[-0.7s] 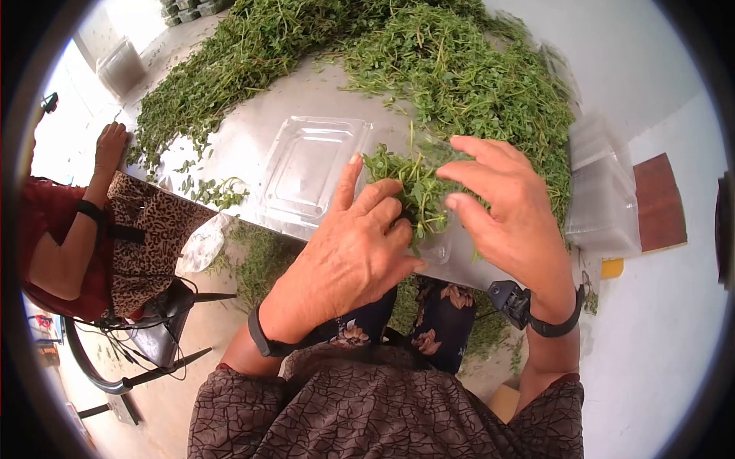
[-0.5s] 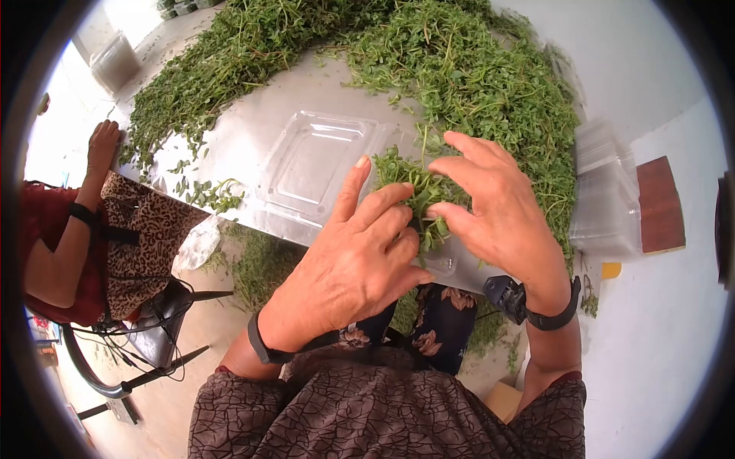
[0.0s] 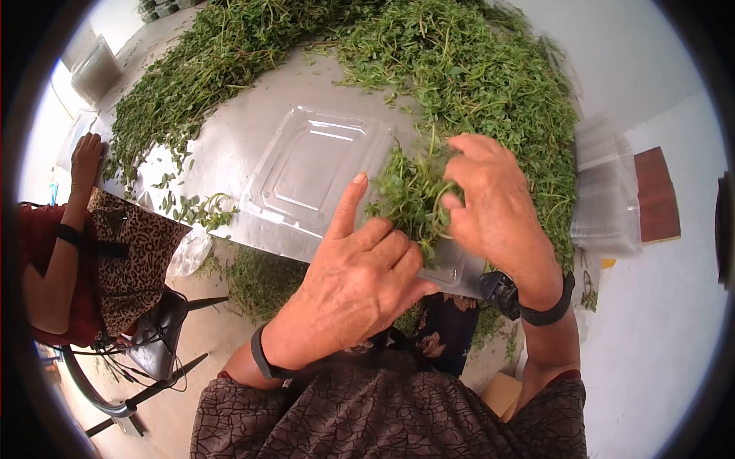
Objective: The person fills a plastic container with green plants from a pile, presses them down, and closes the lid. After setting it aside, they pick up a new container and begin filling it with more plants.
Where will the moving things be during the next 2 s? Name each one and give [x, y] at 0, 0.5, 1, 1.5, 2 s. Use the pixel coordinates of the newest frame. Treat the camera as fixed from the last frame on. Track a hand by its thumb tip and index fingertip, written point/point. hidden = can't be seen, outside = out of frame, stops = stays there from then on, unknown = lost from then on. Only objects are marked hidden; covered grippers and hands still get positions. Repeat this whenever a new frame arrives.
bunch of green leafy sprigs: [411, 195] [408, 193] [414, 200] [422, 206] [416, 209]
left hand: [420, 289]/[407, 258] [439, 302]/[424, 243] [423, 300]/[381, 258] [424, 312]/[402, 246] [422, 309]/[391, 232]
right hand: [460, 194]/[458, 174] [459, 192]/[444, 167] [464, 195]/[457, 186] [470, 174]/[465, 143] [447, 198]/[435, 171]

